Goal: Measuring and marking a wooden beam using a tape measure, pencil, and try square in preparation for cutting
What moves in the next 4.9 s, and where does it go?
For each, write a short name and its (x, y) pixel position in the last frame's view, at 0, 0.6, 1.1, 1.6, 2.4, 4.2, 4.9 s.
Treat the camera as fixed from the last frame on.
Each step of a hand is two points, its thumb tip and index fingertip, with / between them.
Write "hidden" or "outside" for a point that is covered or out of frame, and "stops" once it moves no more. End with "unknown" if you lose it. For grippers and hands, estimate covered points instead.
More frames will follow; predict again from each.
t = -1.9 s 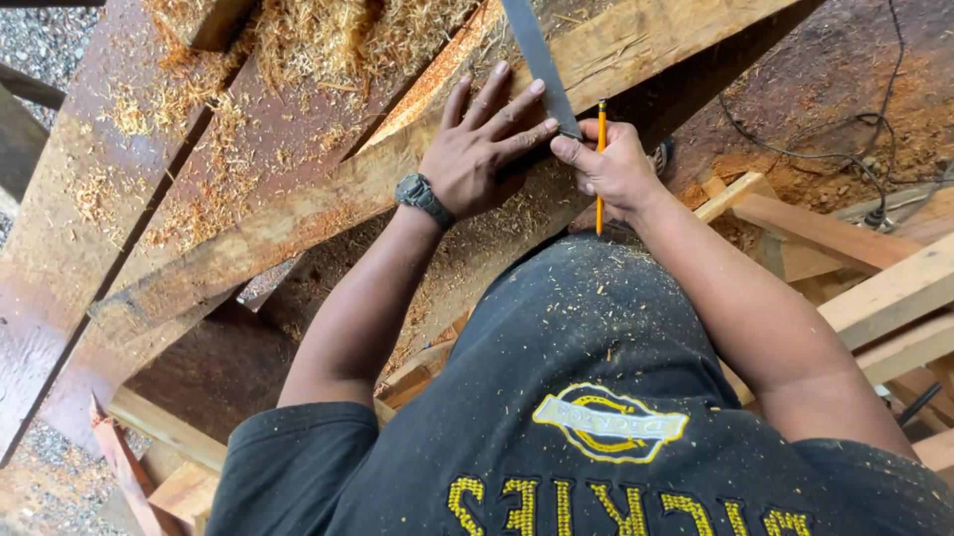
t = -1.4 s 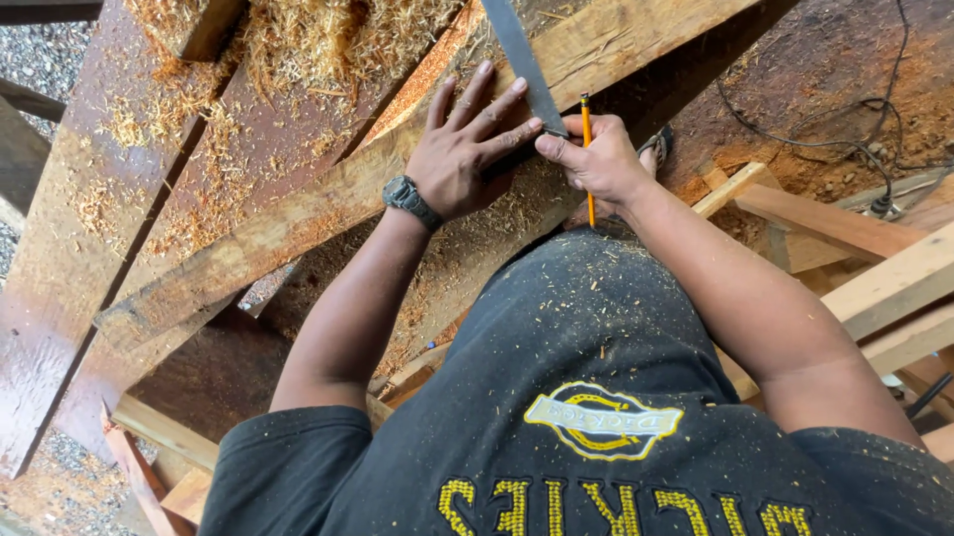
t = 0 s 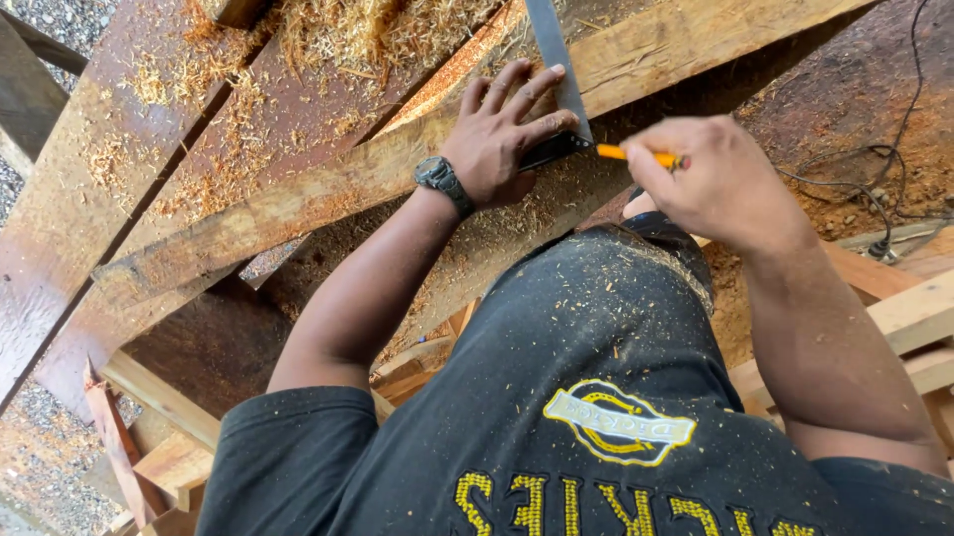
long wooden beam: (507, 107) (501, 113) (493, 102) (493, 102) (493, 102) (656, 89) (573, 88)
metal try square with black handle: (568, 89) (563, 93) (449, 132) (415, 163) (357, 176) outside (644, 67)
yellow pencil: (641, 155) (630, 166) (663, 198) (599, 173) (435, 193) outside (767, 129)
left hand: (523, 175)/(575, 117) (529, 176)/(573, 116) (435, 187)/(433, 173) (444, 215)/(447, 209) (396, 216)/(406, 213) (644, 46)/(647, 53) (650, 222)/(625, 162)
right hand: (632, 142)/(619, 148) (621, 169)/(611, 159) (657, 201)/(649, 194) (568, 129)/(590, 163) (433, 222)/(418, 200) outside (664, 180)/(689, 137)

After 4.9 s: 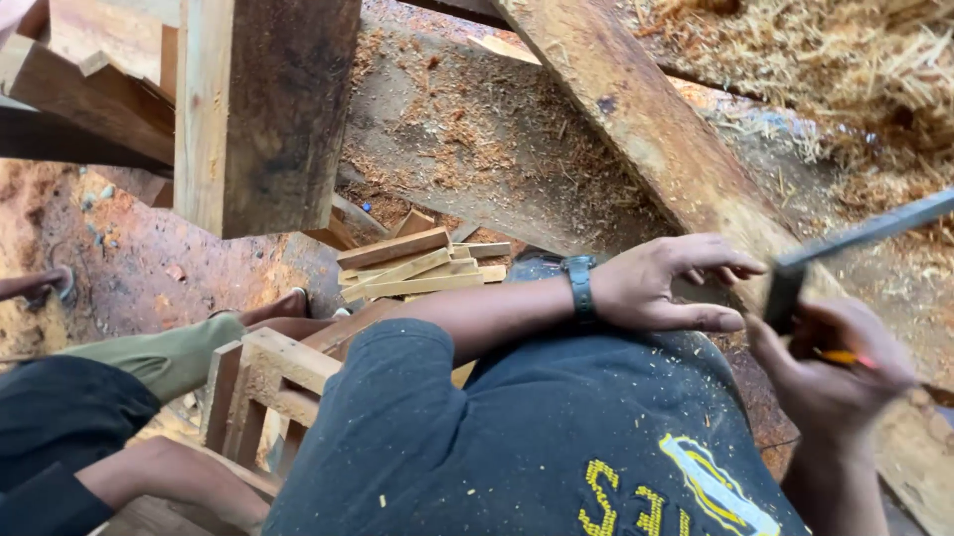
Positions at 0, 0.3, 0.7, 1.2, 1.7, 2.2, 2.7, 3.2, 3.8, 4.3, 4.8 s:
long wooden beam: (730, 208) (730, 208) (730, 208) (730, 208) (730, 208) (730, 208) (730, 208) (730, 208) (730, 208) (730, 208) (670, 177)
metal try square with black handle: (835, 243) (635, 72) (562, 19) (561, 18) (557, 20) (556, 21) (554, 26) (553, 26) (580, 50) (716, 102) (912, 463)
yellow pencil: (842, 357) (689, 185) (692, 65) outside outside outside outside outside (457, 21) (673, 112) (856, 450)
left hand: (732, 323)/(758, 275) (592, 148)/(593, 147) (545, 74)/(548, 90) (543, 64)/(548, 82) (543, 59)/(546, 78) (539, 57)/(545, 76) (541, 60)/(545, 80) (542, 59)/(545, 82) (562, 118)/(551, 113) (646, 142)/(666, 122) (705, 232)/(776, 205)
right hand: (746, 314)/(791, 310) (625, 184)/(649, 172) (724, 15)/(684, 49) outside outside outside outside outside (444, 17)/(451, 22) (629, 112)/(657, 90) (861, 392)/(872, 401)

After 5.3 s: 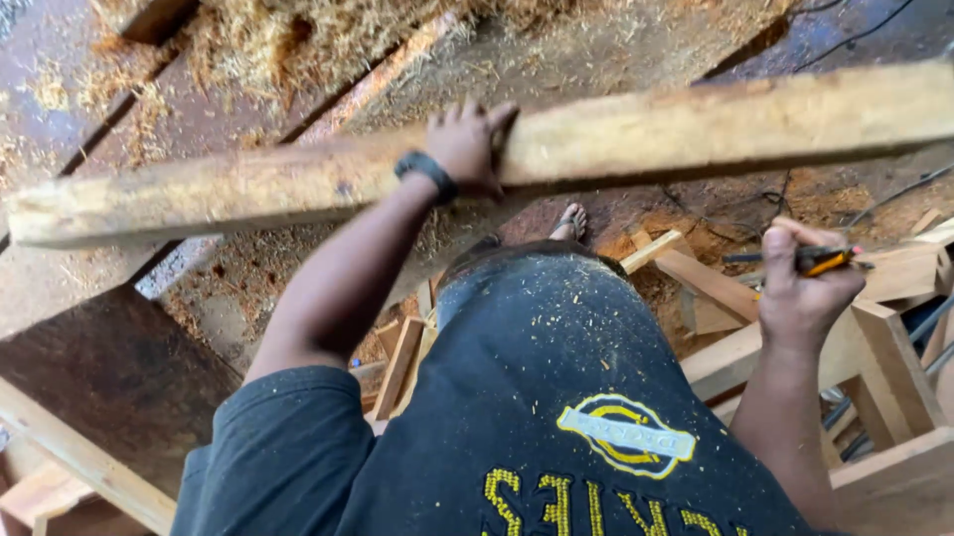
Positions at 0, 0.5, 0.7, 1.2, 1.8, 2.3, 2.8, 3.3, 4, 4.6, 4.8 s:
long wooden beam: (492, 152) (500, 88) (496, 87) (496, 87) (512, 116) (508, 144) (509, 179) (508, 188) (491, 148) stops
metal try square with black handle: (812, 258) (752, 207) (677, 174) (560, 47) (558, 70) (556, 52) (559, 56) (561, 59) outside (222, 105) (246, 78)
yellow pencil: (824, 265) (738, 246) (666, 208) (611, 175) (673, 102) (600, 64) (591, 69) (600, 59) (628, 139) (316, 66) (296, 20)
left hand: (510, 205)/(520, 102) (530, 131)/(503, 82) (607, 189)/(626, 112) (507, 20)/outside (524, 123)/(534, 31) (529, 96)/(534, 24) (528, 104)/(539, 25) (529, 110)/(540, 25) outside (223, 99)/(232, 80) (228, 98)/(230, 87)
right hand: (781, 226)/(775, 226) (746, 206)/(703, 189) (655, 175)/(627, 153) (585, 172)/(588, 177) (687, 91)/(680, 95) (594, 57)/(599, 49) (586, 63)/(588, 53) (590, 51)/(588, 43) (591, 99)/(597, 131) (312, 98)/(312, 87) (293, 48)/(299, 44)

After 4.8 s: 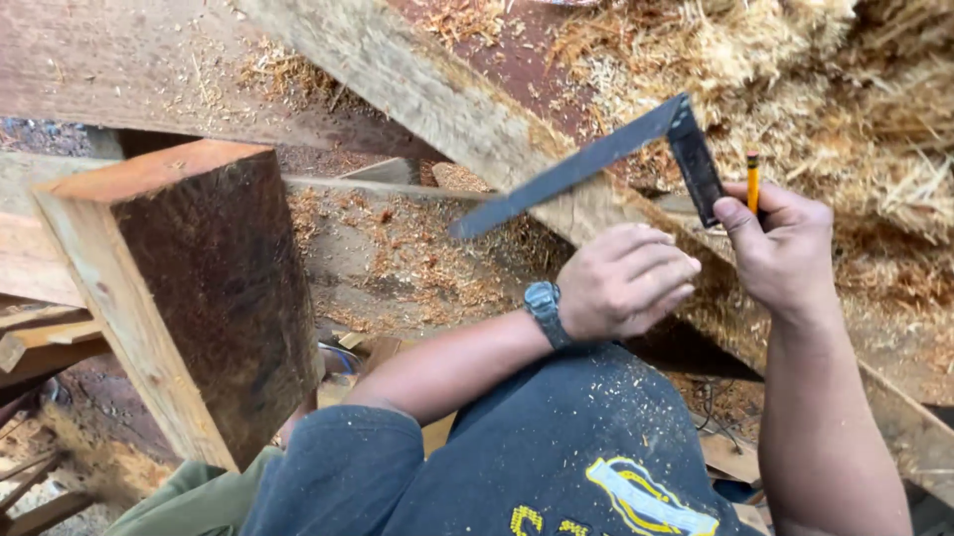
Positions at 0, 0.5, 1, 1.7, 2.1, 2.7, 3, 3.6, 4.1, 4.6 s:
long wooden beam: (648, 246) (603, 267) (594, 277) (590, 267) (605, 244) (644, 218) (660, 211) (686, 222) (729, 260) (729, 260)
metal try square with black handle: (626, 141) (572, 199) (585, 206) (573, 208) (575, 202) (581, 204) (580, 196) (598, 183) (716, 320) (883, 514)
yellow pencil: (753, 185) (710, 200) (724, 206) (720, 207) (774, 150) (630, 107) (700, 145) (512, 287) (825, 436) (789, 485)
left hand: (694, 288)/(697, 266) (684, 209)/(700, 180) (690, 221)/(708, 193) (680, 203)/(698, 173) (679, 211)/(698, 187) (675, 233)/(689, 207) (684, 227)/(692, 191) (696, 230)/(711, 179) (897, 460)/(859, 418) outside
right hand: (721, 201)/(720, 189) (693, 214)/(677, 197) (706, 221)/(692, 205) (696, 216)/(716, 229) (818, 119)/(767, 121) (600, 118)/(614, 115) (658, 133)/(683, 144) (497, 280)/(518, 277) (805, 431)/(798, 418) (768, 487)/(762, 470)

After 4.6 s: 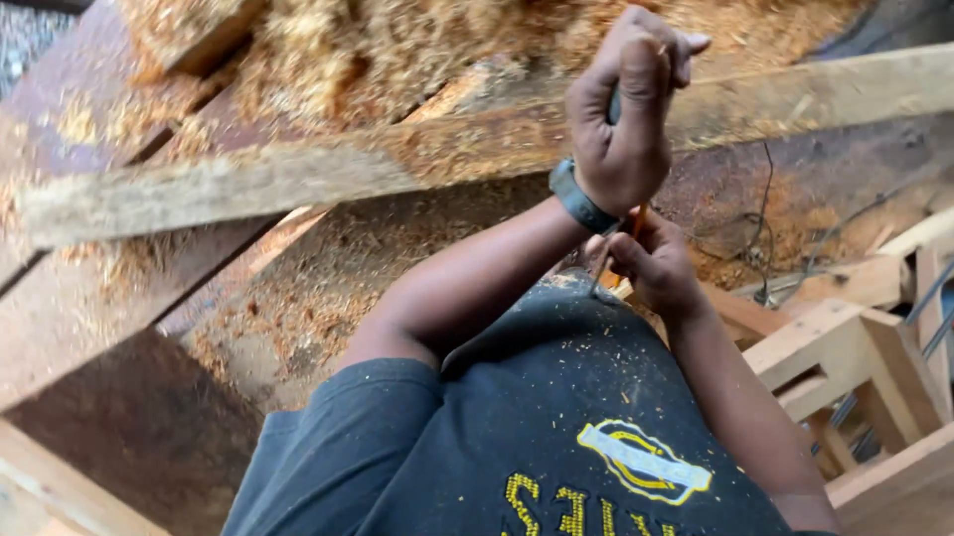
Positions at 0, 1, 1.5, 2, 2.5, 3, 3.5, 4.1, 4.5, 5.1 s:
long wooden beam: (522, 138) (541, 163) (538, 132) (537, 135) (538, 141) (536, 156) (532, 164) (543, 170) (527, 170) (414, 201)
metal try square with black handle: (611, 164) (805, 221) (677, 143) (604, 114) (603, 120) (608, 80) (610, 88) (610, 111) (593, 124) (249, 204)
yellow pencil: (637, 226) (772, 313) (699, 220) (641, 178) (638, 198) (687, 90) (656, 89) (656, 95) (678, 223) (511, 204)
left hand: (638, 55)/(682, 89) (504, 206)/(516, 120) (559, 122)/(530, 40) (592, 128)/(587, 66) (596, 98)/(588, 60) (598, 101)/(592, 58) (598, 106)/(593, 59) (595, 124)/(591, 71) (574, 98)/(563, 44) (201, 160)/(212, 166)
right hand: (618, 242)/(615, 237) (757, 290)/(756, 302) (666, 217)/(663, 223) (608, 182)/(607, 194) (614, 200)/(614, 200) (682, 90)/(680, 86) (652, 91)/(644, 79) (654, 99)/(645, 83) (673, 221)/(666, 212) (505, 212)/(496, 193)

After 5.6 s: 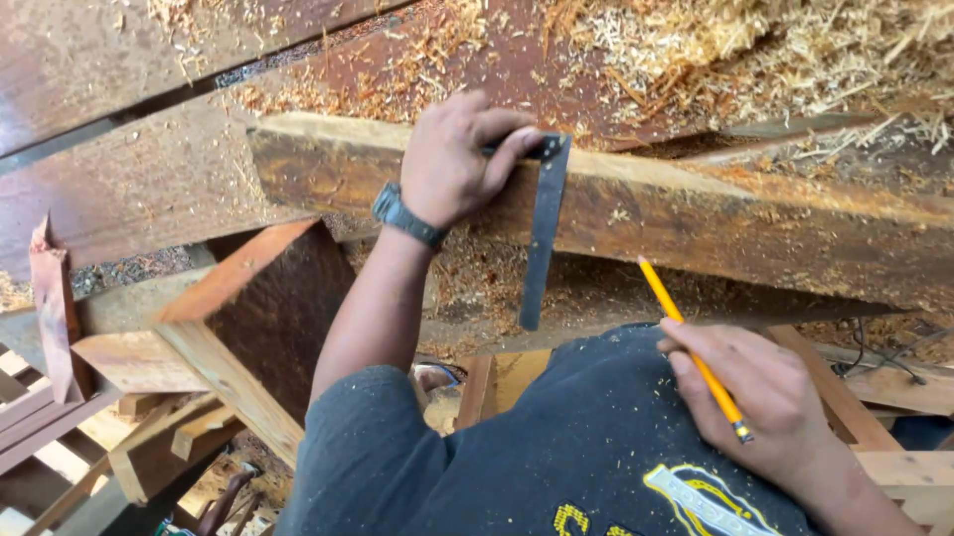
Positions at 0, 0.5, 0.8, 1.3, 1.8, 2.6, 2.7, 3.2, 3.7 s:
long wooden beam: (641, 211) (630, 227) (629, 228) (628, 227) (627, 223) (644, 196) (645, 192) (694, 163) (694, 163)
metal try square with black handle: (547, 201) (573, 194) (574, 193) (573, 190) (571, 196) (574, 218) (575, 218) (571, 262) (745, 422)
yellow pencil: (693, 350) (631, 277) (622, 258) (620, 253) (590, 313) (631, 282) (628, 255) (710, 359) (878, 443)
left hand: (538, 133)/(530, 129) (567, 153)/(563, 127) (570, 149)/(562, 129) (568, 144)/(555, 133) (567, 148)/(555, 137) (571, 159)/(554, 149) (571, 161)/(557, 151) (545, 215)/(535, 201) (713, 418)/(692, 378)
right hand: (679, 363)/(665, 326) (618, 291)/(609, 252) (611, 277)/(601, 235) (610, 274)/(601, 231) (581, 331)/(570, 301) (621, 309)/(604, 268) (617, 290)/(606, 245) (700, 377)/(678, 345) (830, 478)/(854, 428)

